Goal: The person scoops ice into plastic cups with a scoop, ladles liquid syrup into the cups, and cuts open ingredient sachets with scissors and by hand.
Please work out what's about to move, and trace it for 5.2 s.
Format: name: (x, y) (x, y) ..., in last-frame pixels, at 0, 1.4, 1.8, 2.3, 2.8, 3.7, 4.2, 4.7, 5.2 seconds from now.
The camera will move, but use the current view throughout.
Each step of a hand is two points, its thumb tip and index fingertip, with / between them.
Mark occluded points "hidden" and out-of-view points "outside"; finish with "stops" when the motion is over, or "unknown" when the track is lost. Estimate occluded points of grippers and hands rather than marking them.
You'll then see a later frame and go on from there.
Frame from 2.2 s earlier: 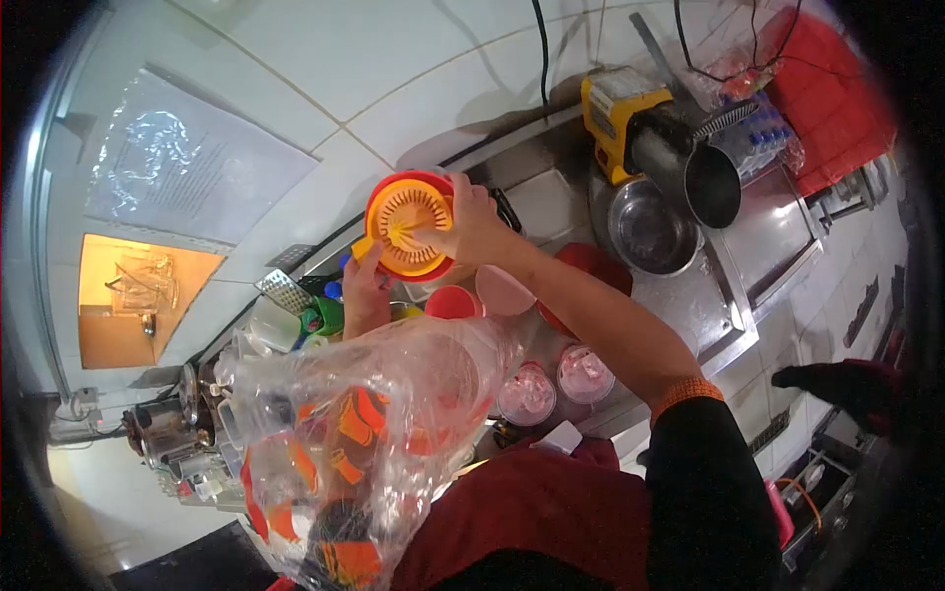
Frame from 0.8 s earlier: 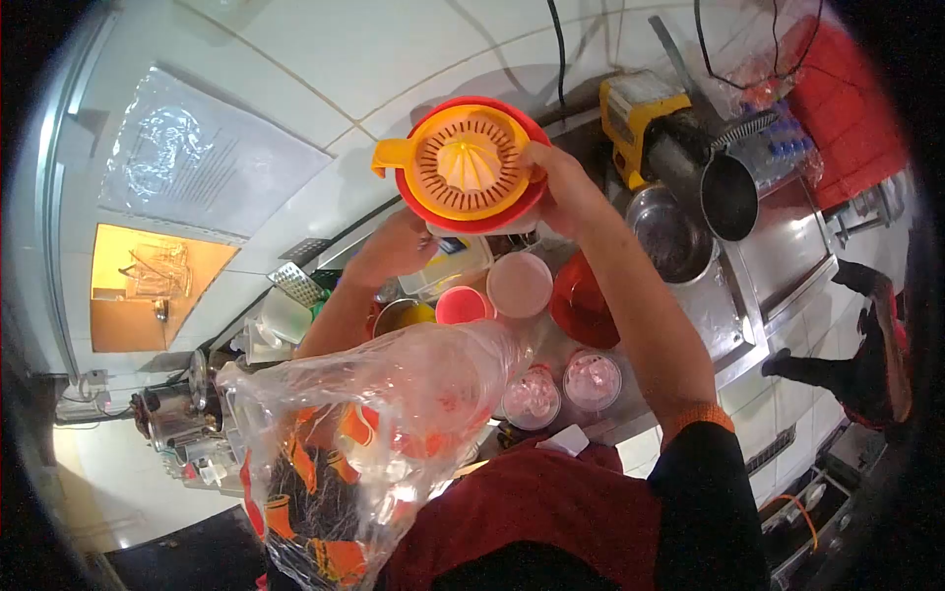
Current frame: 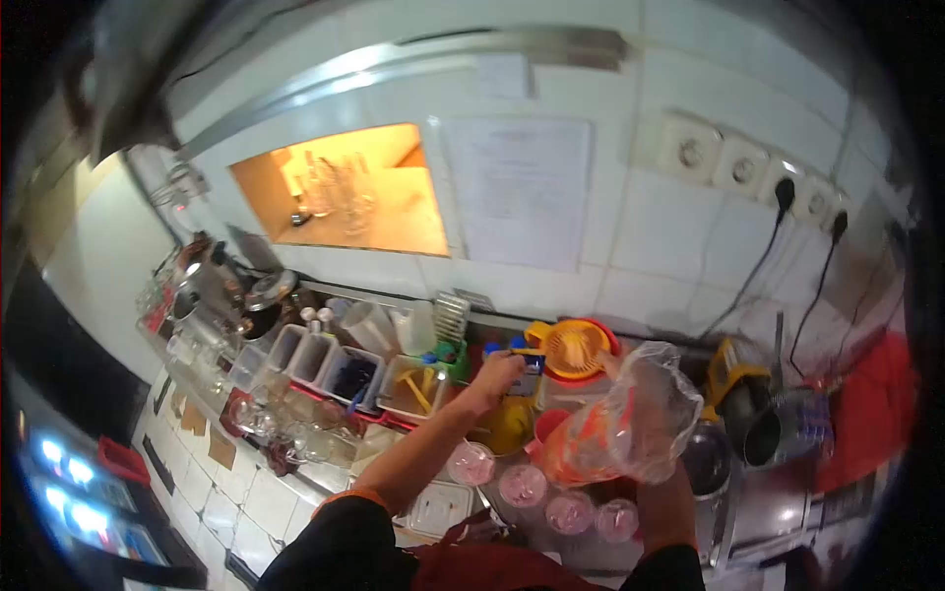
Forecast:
cardboard box with red stripe: hidden hidden (39, 167) (55, 140) (29, 237) (97, 389) (108, 404) (105, 394) (46, 290)
yellow and blue sachet: (527, 359) (72, 410) (87, 367) (100, 287) (89, 240) hidden hidden hidden hidden
strip of yellow and blue sachets: hidden hidden hidden hidden hidden (106, 398) (120, 414) (71, 428) hidden
left hand: (524, 364)/(526, 371) (77, 312)/(67, 283) unknown
right hand: (602, 358)/(615, 345) (69, 410)/(71, 400) (86, 371)/(86, 361) (96, 285)/(100, 269) (83, 227)/(85, 220) (107, 414)/(111, 410) (128, 449)/(134, 442) (115, 401)/(115, 395) (64, 305)/(56, 300)

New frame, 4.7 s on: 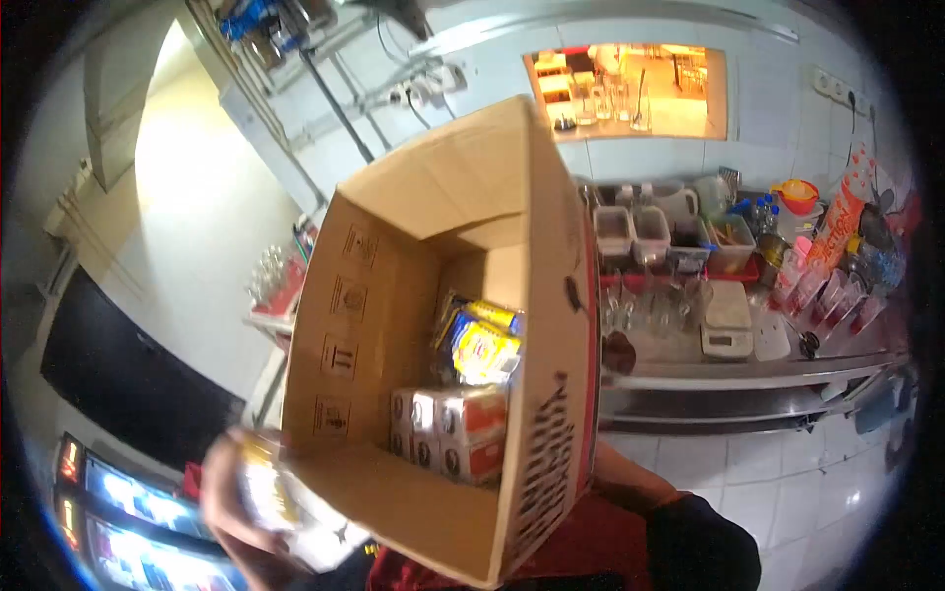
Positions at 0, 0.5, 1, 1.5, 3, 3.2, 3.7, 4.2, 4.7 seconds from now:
cardboard box with red stripe: (443, 340) (240, 86) outside outside hidden hidden hidden hidden hidden
yellow and blue sachet: hidden hidden outside (609, 193) hidden hidden hidden hidden hidden
strip of yellow and blue sachets: (273, 491) (63, 347) outside outside hidden hidden hidden hidden hidden
left hand: (284, 510)/(245, 427) (111, 298)/(50, 318) outside outside unknown
right hand: (502, 335)/(453, 342) (409, 73)/(330, 80) outside (592, 184)/(606, 180) unknown

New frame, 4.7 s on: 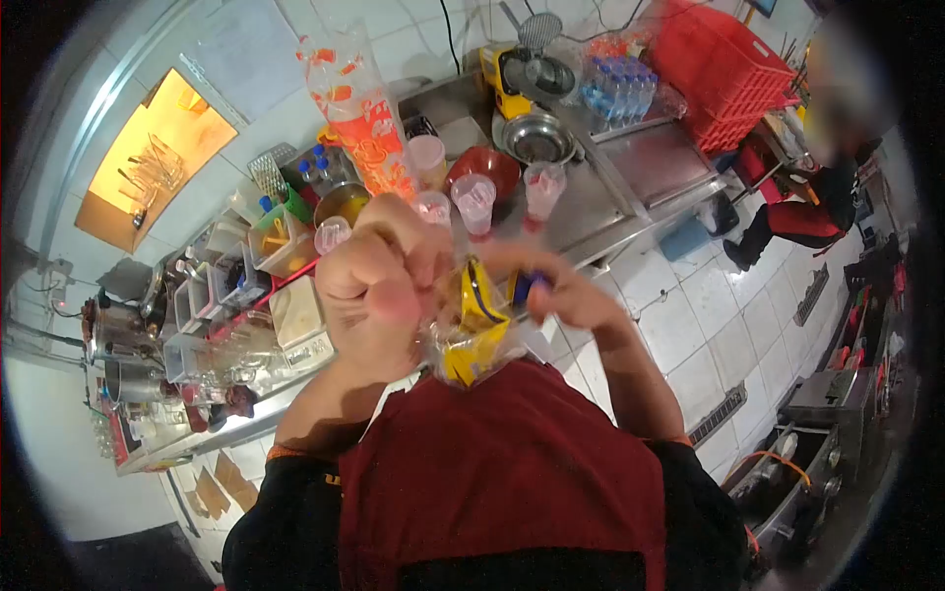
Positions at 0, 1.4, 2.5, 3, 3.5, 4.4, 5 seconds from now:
yellow and blue sachet: (529, 287) (530, 276) (528, 241) stops
strip of yellow and blue sachets: (472, 325) (428, 323) (412, 261) (416, 219) (521, 321) (652, 363) (655, 367)
left hand: (388, 318)/(401, 308) (402, 331)/(443, 320) (417, 254)/(416, 250) (331, 207)/(358, 198) (497, 282)/(538, 253) (667, 345)/(652, 346) (662, 353)/(655, 349)
right hand: (534, 280)/(512, 272) (415, 278)/(436, 265) (480, 237)/(457, 213) (654, 224)/(571, 227) (546, 344)/(541, 331) (666, 365)/(653, 357) (677, 367)/(664, 366)

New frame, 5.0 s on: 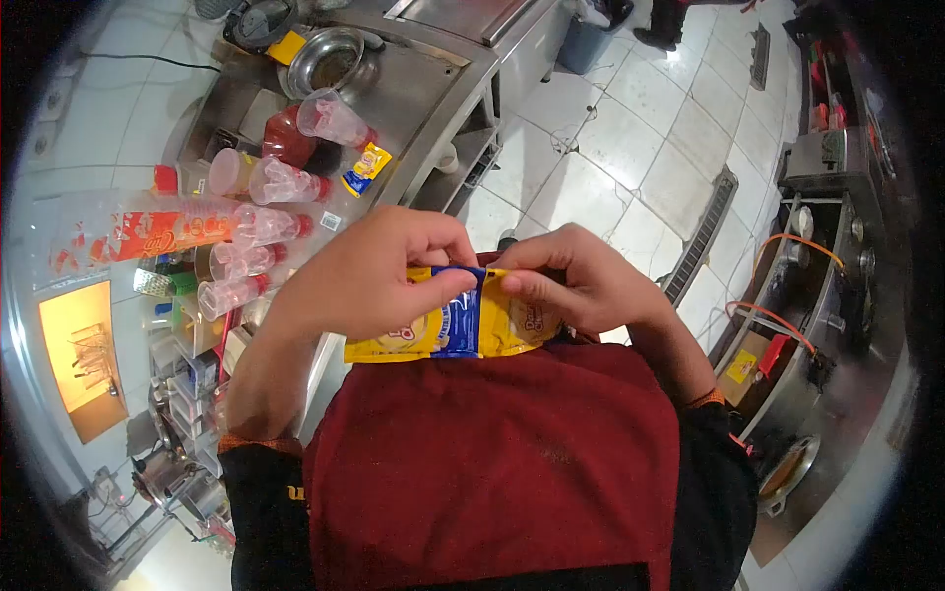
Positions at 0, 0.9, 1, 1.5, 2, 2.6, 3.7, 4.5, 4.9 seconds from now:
strip of yellow and blue sachets: (465, 313) (432, 325) (479, 334) (465, 225) (396, 239) (508, 273) (425, 236) (406, 222) (390, 242)
yellow and blue sachet: hidden hidden (388, 333) (338, 200) stops
yellow and blue sachet: hidden hidden hidden hidden hidden (357, 257) (324, 222) stops
left hand: (463, 290)/(458, 283) (437, 287)/(422, 291) (412, 279)/(404, 282) (407, 231)/(420, 181) (334, 209)/(352, 163) (370, 204)/(375, 222) (398, 233)/(394, 238) (378, 204)/(393, 185) (326, 257)/(327, 229)
right hand: (503, 298)/(493, 295) (457, 320)/(464, 294) (474, 332)/(483, 307) (447, 201)/(479, 192) (447, 255)/(456, 247) (494, 277)/(507, 263) (436, 219)/(437, 202) (392, 199)/(425, 163) (438, 236)/(448, 228)

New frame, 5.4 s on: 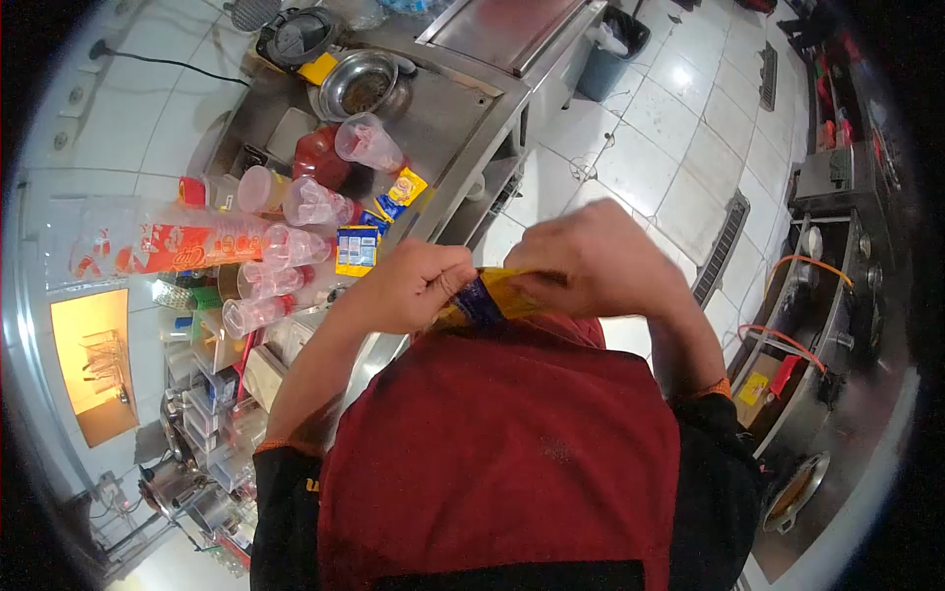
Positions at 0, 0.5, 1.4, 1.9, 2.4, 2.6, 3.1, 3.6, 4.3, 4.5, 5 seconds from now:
orange citrus juicer on red bowl: hidden hidden (195, 201) (195, 201) (195, 201) (195, 201) (172, 207) (194, 205) stops
translucent container lid: hidden hidden hidden (163, 260) (221, 206) (211, 211) (187, 217) (212, 223) stops
strip of yellow and blue sachets: (499, 295) (506, 259) (391, 259) (256, 141) (216, 169) (220, 167) hidden hidden hidden hidden hidden
yellow and blue sachet: (465, 303) (346, 272) (346, 272) (346, 272) (346, 272) (346, 272) (346, 272) (346, 272) (346, 272) (345, 264) (364, 261)
left hand: (472, 281)/(452, 284) (445, 245)/(451, 217) (385, 271)/(405, 259) (164, 306)/(173, 297) (208, 231)/(213, 239) (201, 238)/(201, 242) (175, 243)/(172, 245) (189, 241)/(186, 241) (333, 305)/(324, 294) (350, 272)/(318, 261) (371, 259)/(334, 250)
right hand: (530, 286)/(524, 269) (497, 238)/(514, 213) (407, 253)/(404, 231) (245, 134)/(255, 132) (207, 166)/(212, 163) (213, 163)/(216, 160) (199, 186)/(197, 179) (270, 115)/(276, 110) (392, 217)/(399, 197) (397, 244)/(384, 223) (370, 240)/(367, 221)

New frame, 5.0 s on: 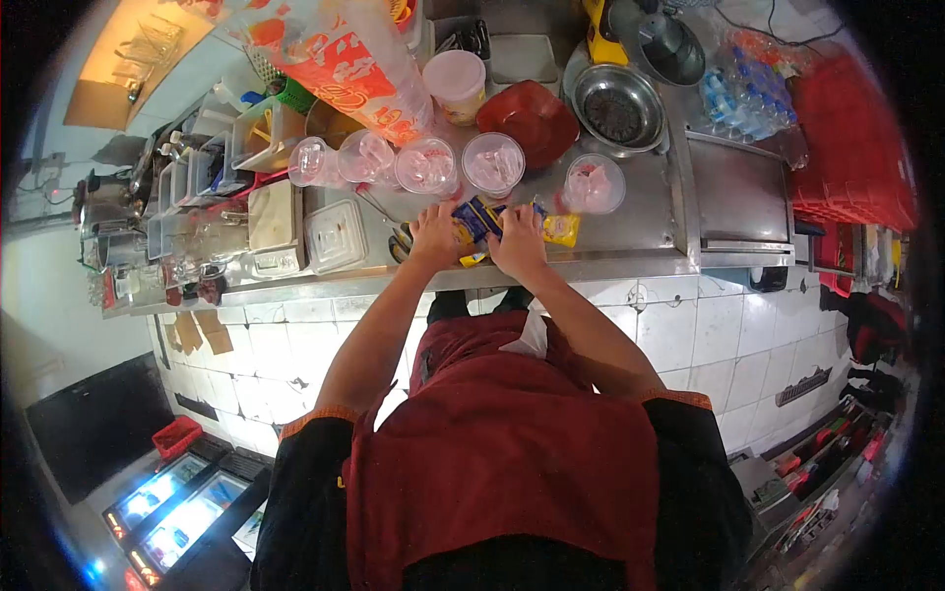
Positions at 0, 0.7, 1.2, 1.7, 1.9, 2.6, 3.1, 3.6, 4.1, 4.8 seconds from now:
yellow and blue sachet: (464, 232) (453, 284) (439, 371) (279, 371) (221, 375) (181, 452) (253, 435) (291, 337) (317, 306) (337, 289)
scissors with black and yellow handles: (394, 233) (394, 233) (394, 233) (394, 233) (394, 233) (394, 233) (394, 233) (394, 233) (390, 233) (367, 302)
left hand: (476, 249)/(457, 205) (445, 268)/(447, 254) (389, 391)/(381, 367) (198, 430)/(186, 420) (176, 423)/(153, 398) (134, 503)/(103, 487) (184, 450)/(163, 439) (270, 342)/(283, 332) (287, 298)/(296, 293) (309, 285)/(322, 277)
right hand: (493, 234)/(507, 219) (461, 272)/(467, 259) (425, 387)/(429, 344) (259, 390)/(272, 377) (223, 406)/(216, 390) (172, 522)/(193, 525) (255, 504)/(270, 505) (268, 346)/(280, 339) (394, 248)/(406, 230) (381, 358)/(394, 313)

